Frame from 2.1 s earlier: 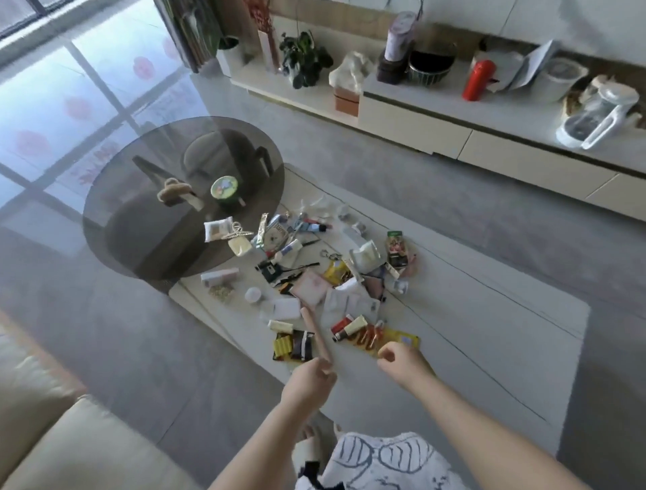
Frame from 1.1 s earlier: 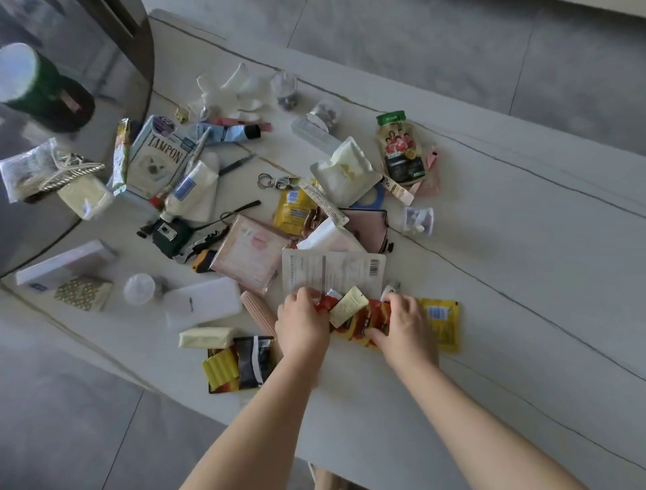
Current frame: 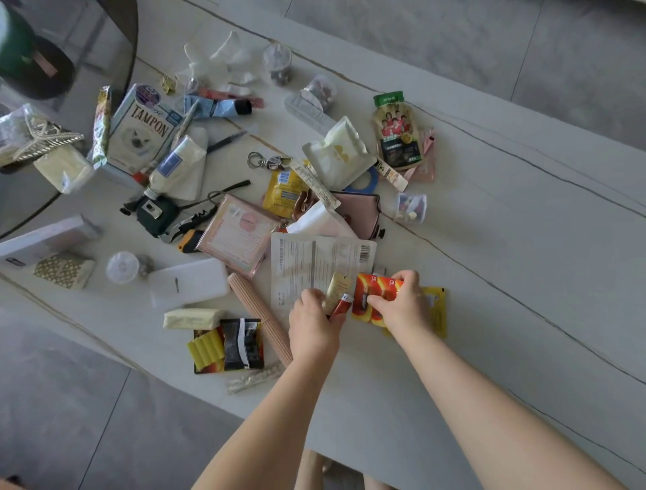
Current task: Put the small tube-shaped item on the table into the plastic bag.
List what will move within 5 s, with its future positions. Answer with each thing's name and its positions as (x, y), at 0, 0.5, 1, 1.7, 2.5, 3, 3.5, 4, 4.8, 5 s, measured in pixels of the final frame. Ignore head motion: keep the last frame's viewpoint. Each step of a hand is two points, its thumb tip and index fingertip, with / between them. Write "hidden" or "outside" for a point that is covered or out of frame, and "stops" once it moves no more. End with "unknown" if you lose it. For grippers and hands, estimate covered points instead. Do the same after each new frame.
cream-colored tube: (335, 293) (336, 292) (324, 295) outside hidden hidden outside outside outside outside
red lighter: (342, 306) (343, 306) (335, 311) outside hidden hidden outside hidden hidden hidden
red and yellow battery strip: (376, 299) (373, 302) (382, 309) (200, 485) hidden hidden outside outside outside outside
left hand: (341, 306)/(320, 297) (341, 308)/(328, 302) (338, 312)/(325, 303) outside unknown
right hand: (367, 293)/(392, 277) (368, 291)/(383, 280) (378, 298)/(396, 275) outside/(138, 438) unknown

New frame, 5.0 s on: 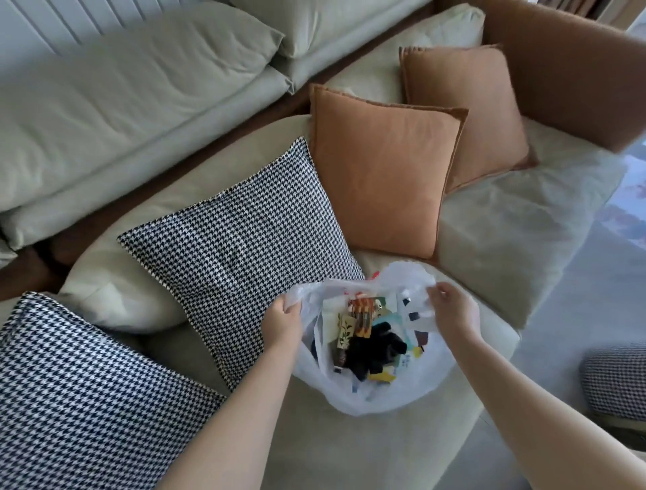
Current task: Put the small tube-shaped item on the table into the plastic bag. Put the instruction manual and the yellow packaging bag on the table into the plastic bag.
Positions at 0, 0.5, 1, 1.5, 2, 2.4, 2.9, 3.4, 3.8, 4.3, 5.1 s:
white plastic bag: (368, 340) (377, 343) (379, 348) (374, 336) stops
left hand: (294, 298)/(292, 295) (306, 300)/(303, 310) (309, 330)/(291, 308) outside/(484, 445) outside unknown
right hand: (433, 286)/(427, 293) (460, 301)/(457, 312) (475, 356)/(466, 357) outside outside unknown

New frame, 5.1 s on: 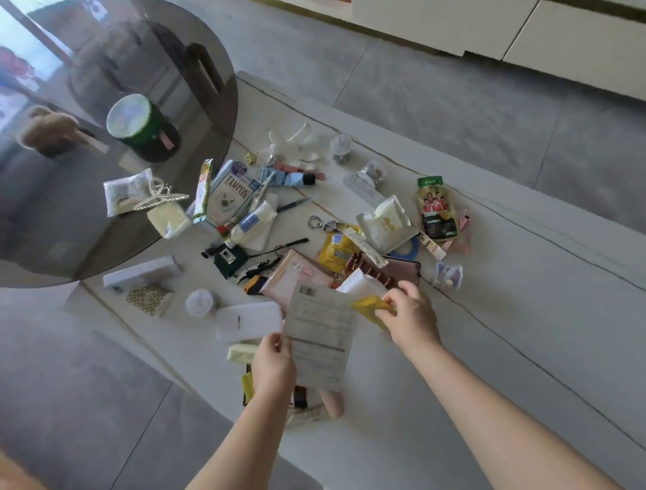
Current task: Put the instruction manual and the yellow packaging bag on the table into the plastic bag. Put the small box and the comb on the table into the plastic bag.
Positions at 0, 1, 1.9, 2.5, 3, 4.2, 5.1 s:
white printed instruction packet: (319, 335) outside hidden hidden hidden hidden hidden
yellow packaging bag: (371, 308) (301, 437) hidden outside outside outside outside
small white tissue packet: (360, 286) (243, 408) hidden hidden hidden hidden hidden
left hand: (284, 334)/(288, 336) outside unknown
right hand: (379, 310)/(385, 305) (284, 453)/(282, 442) unknown

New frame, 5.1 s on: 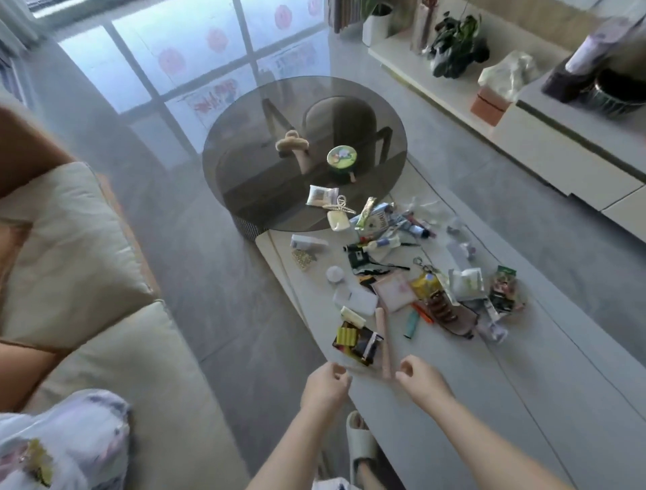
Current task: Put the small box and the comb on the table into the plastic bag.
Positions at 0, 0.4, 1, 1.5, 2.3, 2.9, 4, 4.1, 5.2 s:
small cream box: (352, 317) (352, 317) (357, 316) (349, 314) (345, 335) (344, 334) outside outside outside
pink ribbed stick comb: (383, 341) (383, 341) (383, 342) (393, 332) (389, 348) (396, 355) (187, 384) (149, 404) (48, 470)
black sachet with white stripe: (368, 346) (368, 346) (368, 346) (368, 346) (376, 358) (379, 343) (119, 435) (68, 469) outside
left hand: (347, 369)/(345, 367) (357, 336)/(352, 332) (355, 313)/(354, 303) (352, 307)/(343, 313) (351, 331)/(341, 335) (349, 330)/(342, 332) (67, 484)/(59, 484) outside outside
right hand: (398, 372)/(399, 368) (387, 342)/(391, 341) (381, 329)/(386, 331) (388, 333)/(394, 332) (372, 344)/(386, 348) (378, 338)/(388, 338) (128, 433)/(127, 414) (75, 467)/(74, 449) outside

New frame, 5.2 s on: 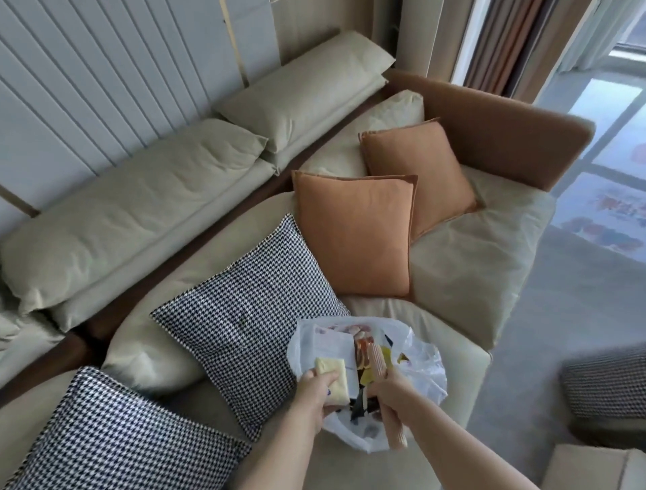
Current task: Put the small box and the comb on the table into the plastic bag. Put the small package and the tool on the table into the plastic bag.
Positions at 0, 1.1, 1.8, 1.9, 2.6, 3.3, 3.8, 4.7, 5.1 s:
pink ribbed stick comb: (387, 394) (352, 338) stops
left hand: (337, 374)/(330, 371) (375, 426)/(372, 406) outside outside outside outside outside outside outside
right hand: (371, 394)/(376, 381) (404, 435)/(411, 414) outside outside outside outside outside outside outside

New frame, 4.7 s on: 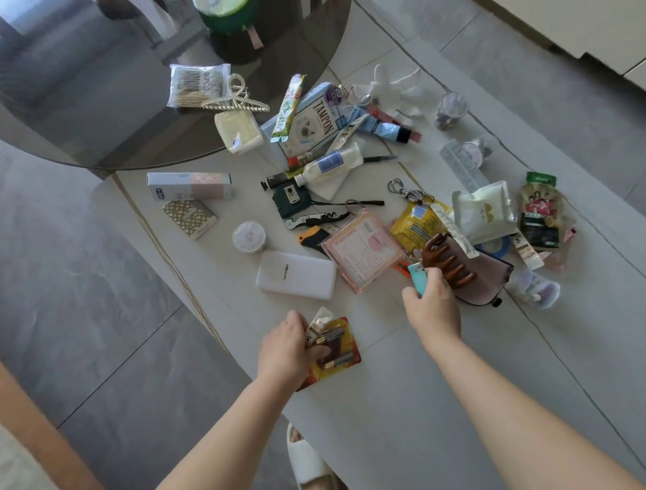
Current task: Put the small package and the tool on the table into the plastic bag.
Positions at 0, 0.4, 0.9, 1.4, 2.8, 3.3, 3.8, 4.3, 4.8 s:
red and black battery card: (329, 351) (333, 347) (332, 374) outside hidden hidden hidden hidden hidden
small clear package: (319, 325) (320, 325) (313, 348) (224, 477) hidden hidden hidden hidden hidden
teal lighter: (418, 278) (407, 273) (419, 314) (423, 399) hidden hidden outside outside outside
orange utility knife: (403, 269) (406, 290) (411, 319) (406, 411) hidden hidden outside outside outside
left hand: (331, 344)/(305, 328) (332, 337)/(315, 337) (329, 359)/(317, 361) (258, 485)/(252, 485) unknown
right hand: (411, 289)/(419, 276) (406, 282)/(410, 259) (406, 320)/(419, 319) (413, 460)/(415, 450) unknown

